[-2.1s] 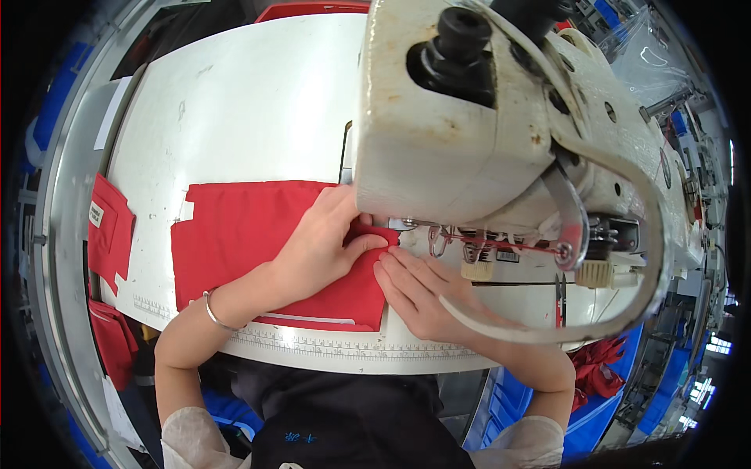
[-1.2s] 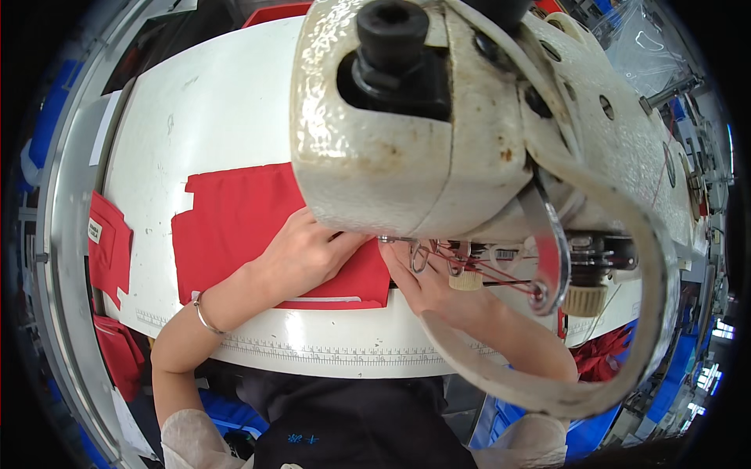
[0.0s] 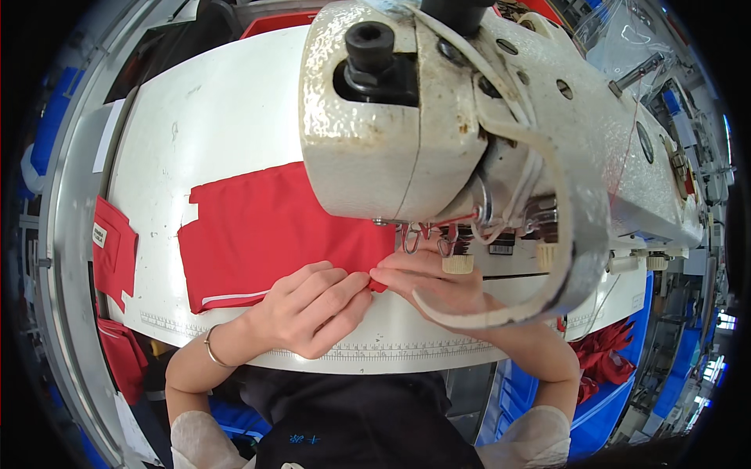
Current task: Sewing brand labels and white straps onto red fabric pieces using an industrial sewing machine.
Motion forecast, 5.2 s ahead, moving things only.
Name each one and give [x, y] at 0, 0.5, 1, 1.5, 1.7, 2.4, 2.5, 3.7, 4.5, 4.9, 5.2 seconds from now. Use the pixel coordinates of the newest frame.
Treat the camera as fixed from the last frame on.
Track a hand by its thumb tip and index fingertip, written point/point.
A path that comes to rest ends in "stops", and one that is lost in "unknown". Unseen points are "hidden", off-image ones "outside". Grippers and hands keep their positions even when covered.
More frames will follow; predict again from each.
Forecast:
red fabric pouch lining with white trim: [285, 232] [284, 234] [269, 221] [242, 201] [246, 201] [246, 195] [246, 194] [269, 183] [220, 242] [234, 354] [284, 356]
left hand: [350, 299]/[362, 288] [347, 311]/[353, 307] [355, 269]/[366, 250] [349, 234]/[360, 219] [347, 251]/[367, 237] [335, 254]/[361, 237] [333, 248]/[358, 235] [351, 236]/[371, 213] [270, 307]/[260, 290] [279, 365]/[271, 303] [284, 397]/[293, 339]
right hand: [393, 285]/[378, 277] [402, 308]/[388, 290] [407, 306]/[389, 287] [414, 266]/[402, 252] [416, 268]/[411, 256] [424, 261]/[424, 257] [425, 252]/[424, 250] [425, 248]/[402, 225] [241, 297]/[242, 275] [277, 426]/[252, 428] [354, 349]/[355, 331]

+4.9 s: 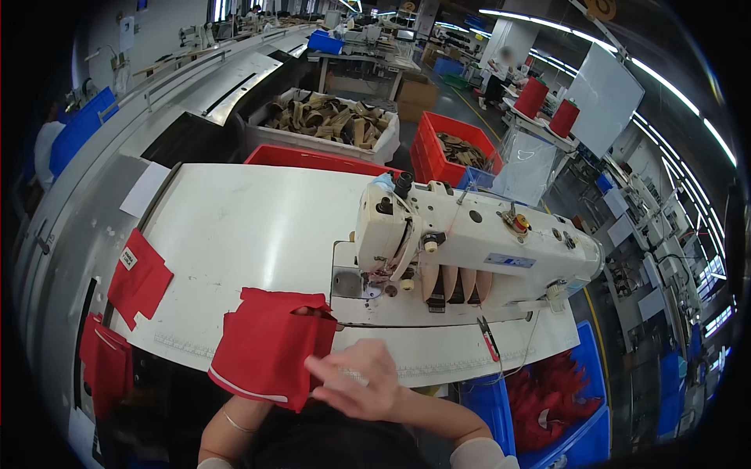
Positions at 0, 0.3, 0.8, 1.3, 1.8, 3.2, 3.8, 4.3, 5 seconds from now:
red fabric pouch lining with white trim: [275, 345] [312, 345] [334, 374] [330, 375] [319, 373] [311, 314] [309, 307] [300, 278] [305, 252]
left hand: [309, 349]/[308, 313] [306, 378]/[316, 339] [331, 346]/[327, 333] [334, 348]/[327, 342] [312, 346]/[309, 338] [354, 285]/[361, 276] [348, 270]/[358, 256] [345, 324]/[356, 309] [347, 292]/[354, 282]
right hand: [302, 392]/[302, 360] [356, 339]/[357, 327] [364, 355]/[370, 345] [368, 357]/[374, 335] [362, 363]/[366, 349] [375, 336]/[369, 324] [373, 340]/[363, 324] [377, 338]/[371, 323] [381, 319]/[381, 310]

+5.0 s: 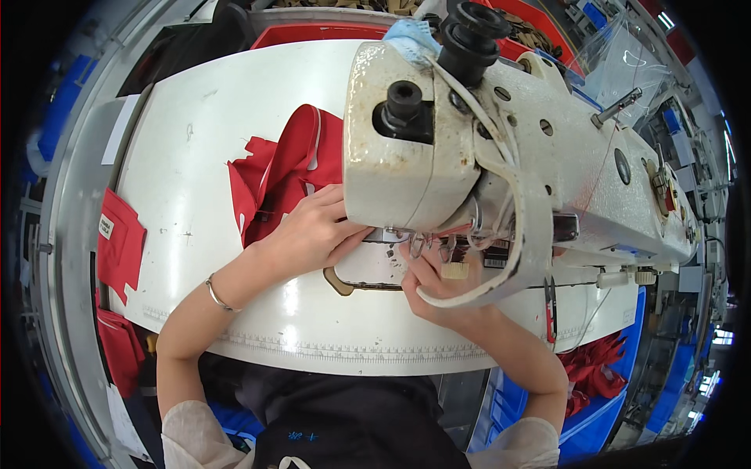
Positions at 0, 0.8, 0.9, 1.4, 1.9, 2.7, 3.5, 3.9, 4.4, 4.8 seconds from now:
red fabric pouch lining with white trim: [293, 170] [236, 246] [264, 274] [337, 379] [344, 409] [288, 435] [313, 287] [311, 270] [307, 258] [295, 221]
left hand: [364, 228]/[374, 214] [191, 245]/[201, 262] [186, 281]/[214, 237] [259, 373]/[215, 309] [324, 381]/[316, 365] [258, 402]/[257, 394] [372, 245]/[373, 233] [357, 204]/[384, 181] [369, 192]/[395, 167] [348, 291]/[374, 267]
right hand: [414, 269]/[414, 256] [364, 341]/[368, 284] [328, 370]/[350, 277] [374, 369]/[371, 349] [380, 399]/[380, 380] [356, 427]/[351, 436] [386, 319]/[381, 298] [399, 295]/[390, 278] [400, 287]/[388, 267] [407, 297]/[393, 274]

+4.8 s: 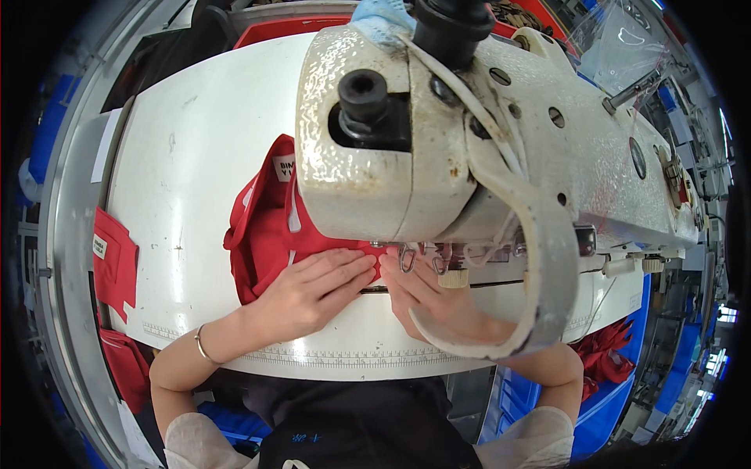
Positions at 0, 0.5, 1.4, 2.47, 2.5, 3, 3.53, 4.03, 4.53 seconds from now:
red fabric pouch lining with white trim: [282, 229] [277, 173] [294, 206] [631, 361] [632, 365] hidden hidden hidden hidden
red fabric panel with brand label: [115, 261] [115, 261] [115, 261] [115, 261] [115, 261] [115, 261] [114, 247] [195, 319] [243, 302]
left hand: [343, 296]/[367, 270] [348, 235]/[365, 220] [305, 162]/[310, 156] [263, 331]/[263, 314] [267, 322]/[269, 308] [220, 293]/[218, 292] [126, 255]/[128, 256] [238, 309]/[227, 267] [139, 328]/[126, 323]
right hand: [404, 298]/[388, 276] [411, 265]/[402, 249] [380, 312]/[375, 297] [585, 394]/[617, 375] [596, 392]/[626, 374] [575, 343]/[579, 345] [363, 332]/[354, 321] [335, 357]/[330, 313] [360, 352]/[349, 322]

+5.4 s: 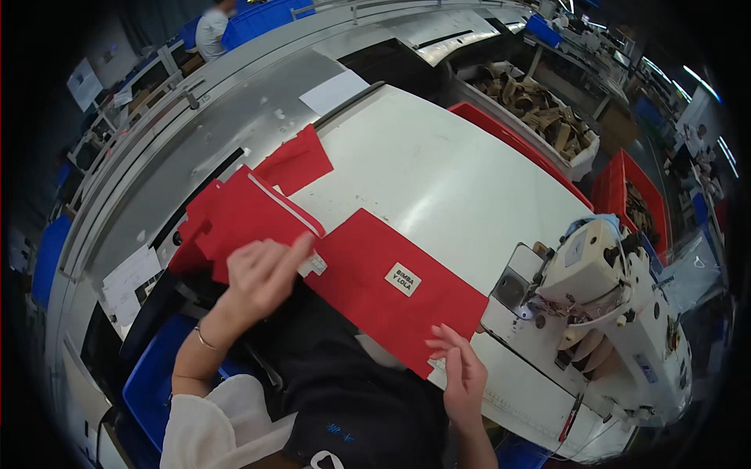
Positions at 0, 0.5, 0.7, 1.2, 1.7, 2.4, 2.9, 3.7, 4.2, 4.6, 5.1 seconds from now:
red fabric panel with brand label: [395, 288] [395, 288] [395, 288] [411, 290] [418, 302] [416, 306] [421, 298] [426, 288] stops
red fabric panel with white strip: [252, 223] [398, 409] [385, 346] [417, 306] [442, 313] [439, 317] [443, 307] [450, 286] stops
left hand: [295, 250]/[305, 233] [343, 364]/[349, 355] [339, 280]/[338, 272] [466, 305]/[465, 299] [486, 317]/[490, 316] [485, 319]/[492, 313] [493, 310]/[494, 308] stops
right hand: [443, 351]/[441, 326] [437, 410]/[430, 398] [459, 347]/[463, 344] [470, 322]/[472, 318] [479, 336]/[482, 324] [488, 329]/[477, 332] [483, 334]/[485, 335] [486, 355]/[491, 341] stops

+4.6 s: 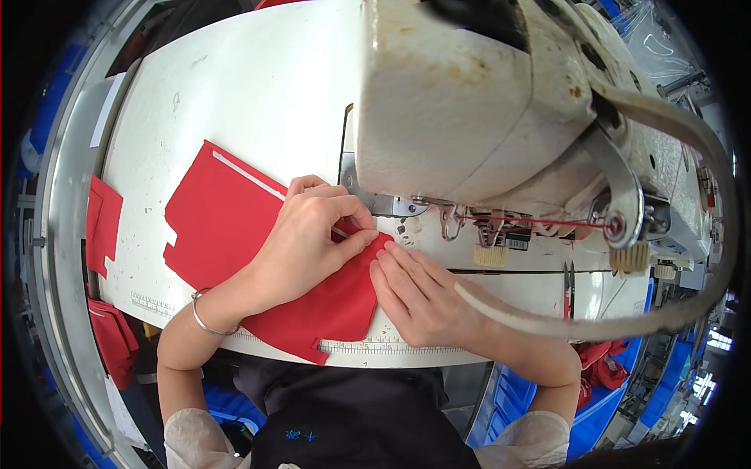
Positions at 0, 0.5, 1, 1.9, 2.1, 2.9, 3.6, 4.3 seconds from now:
red fabric panel with brand label: [270, 246] [269, 245] [271, 209] [270, 208] [269, 208] [269, 216] [273, 212] [279, 200]
red fabric panel with white strip: [265, 249] [264, 247] [265, 209] [264, 208] [262, 208] [261, 215] [267, 212] [275, 200]
left hand: [370, 235]/[363, 233] [367, 234]/[362, 235] [385, 189]/[391, 164] [397, 183]/[402, 138] [399, 186]/[403, 136] [347, 242]/[370, 227] [364, 231]/[377, 216] [379, 250]/[381, 228]
right hand: [391, 292]/[392, 273] [394, 291]/[392, 270] [418, 247]/[405, 228] [408, 265]/[394, 246] [407, 271]/[394, 252] [395, 285]/[380, 266] [413, 262]/[401, 244] [423, 246]/[414, 229]

